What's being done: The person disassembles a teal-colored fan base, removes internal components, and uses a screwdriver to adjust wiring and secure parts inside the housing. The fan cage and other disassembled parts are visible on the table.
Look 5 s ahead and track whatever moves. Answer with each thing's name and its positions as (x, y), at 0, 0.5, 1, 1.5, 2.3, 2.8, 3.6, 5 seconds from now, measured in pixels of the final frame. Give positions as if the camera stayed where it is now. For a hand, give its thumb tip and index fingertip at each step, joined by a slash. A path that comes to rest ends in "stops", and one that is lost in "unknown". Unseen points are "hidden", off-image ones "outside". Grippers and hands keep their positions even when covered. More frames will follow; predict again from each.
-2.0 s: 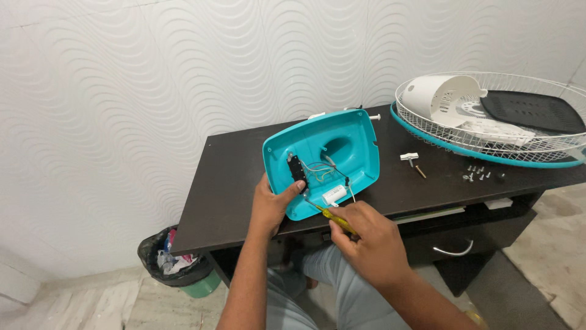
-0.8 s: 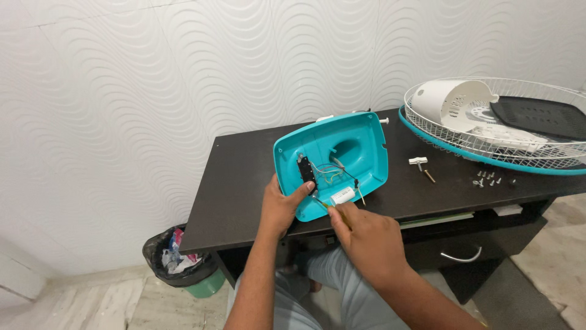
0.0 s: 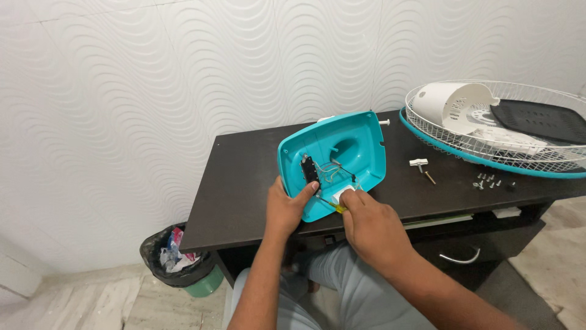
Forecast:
right hand: (346, 210)/(345, 203) (344, 221)/(350, 198) (340, 210)/(343, 202) (336, 213)/(342, 212) (342, 219)/(342, 205) (340, 219)/(349, 209) (339, 222)/(344, 208) (338, 212)/(344, 208)

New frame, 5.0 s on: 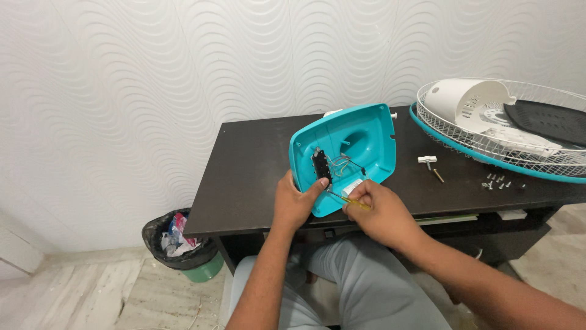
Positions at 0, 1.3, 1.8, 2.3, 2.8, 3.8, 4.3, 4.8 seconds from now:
yellow screwdriver: (353, 202) (350, 198) (337, 192) (344, 195) (336, 192) (335, 191) (336, 191) (338, 196)
right hand: (347, 206)/(352, 202) (351, 196)/(349, 200) (358, 219)/(345, 190) (350, 197)/(343, 203) (362, 217)/(345, 193) (359, 214)/(345, 189) (344, 196)/(346, 200) (346, 198)/(338, 204)

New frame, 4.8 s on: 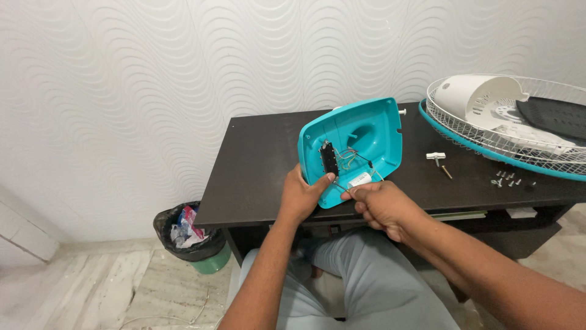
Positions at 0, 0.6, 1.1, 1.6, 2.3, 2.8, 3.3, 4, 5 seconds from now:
teal fan base: (351, 151) (351, 148) (356, 155) (358, 154) (356, 152) (359, 151) (375, 156) (377, 159) (373, 158)
yellow screwdriver: (347, 191) (358, 195) (424, 155) (407, 151) (420, 156) (425, 149) (428, 165) (405, 220) (385, 217)
left hand: (332, 176)/(322, 170) (333, 173)/(320, 167) (331, 177)/(318, 160) (322, 161)/(299, 145) (333, 124)/(319, 136) (316, 167)/(324, 169) (347, 192)/(350, 176) (363, 199)/(354, 185) (358, 199)/(350, 183)
right hand: (355, 192)/(347, 199) (362, 191)/(351, 200) (421, 161)/(429, 160) (411, 157)/(408, 159) (417, 154)/(415, 155) (425, 157)/(435, 140) (417, 161)/(423, 152) (400, 216)/(402, 207) (378, 221)/(379, 206)

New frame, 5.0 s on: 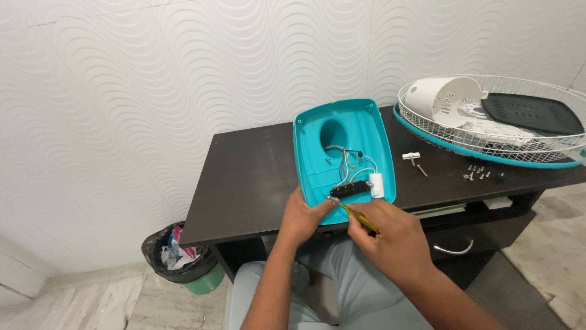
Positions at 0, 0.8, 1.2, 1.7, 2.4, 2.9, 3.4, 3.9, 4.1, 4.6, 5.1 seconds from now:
yellow screwdriver: (357, 216) (350, 210) (342, 201) (343, 205) (349, 204) (347, 200) (348, 201) (347, 206) (345, 206) (341, 208) (334, 195)
right hand: (350, 220)/(350, 206) (346, 218)/(358, 203) (347, 201)/(354, 198) (354, 219)/(353, 200) (354, 219)/(363, 203) (349, 213)/(355, 193) (348, 210)/(357, 192) (345, 215)/(356, 201) (329, 213)/(328, 201) (340, 220)/(343, 200) (334, 200)/(326, 185)

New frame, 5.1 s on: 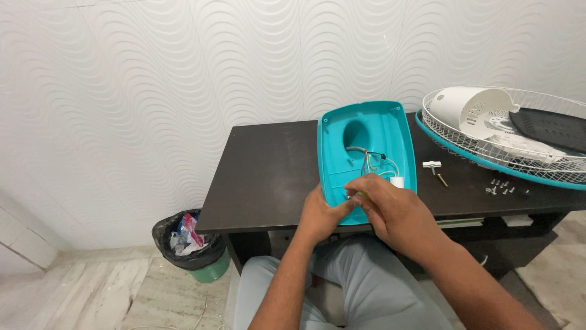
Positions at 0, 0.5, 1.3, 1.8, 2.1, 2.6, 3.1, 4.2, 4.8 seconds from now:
right hand: (358, 201)/(352, 185) (353, 205)/(353, 184) (369, 209)/(368, 182) (371, 211)/(363, 185) (368, 211)/(358, 188) (368, 207)/(373, 193) (373, 214)/(385, 203) (379, 208)/(378, 202) (374, 211)/(374, 210)

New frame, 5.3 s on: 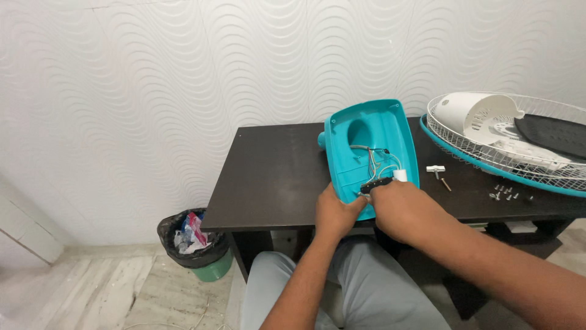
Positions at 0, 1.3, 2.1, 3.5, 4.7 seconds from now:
teal fan base: (371, 159) (316, 155) (316, 154) (324, 154) (360, 162)
yellow screwdriver: (365, 195) (381, 182) (401, 176) (405, 174) (433, 212)
left hand: (367, 198)/(354, 185) (291, 177)/(282, 164) (292, 177)/(280, 166) (299, 177)/(290, 167) (341, 187)/(340, 185)
right hand: (380, 208)/(385, 209) (394, 178)/(377, 184) (403, 171)/(393, 175) (402, 172)/(390, 173) (423, 194)/(421, 180)

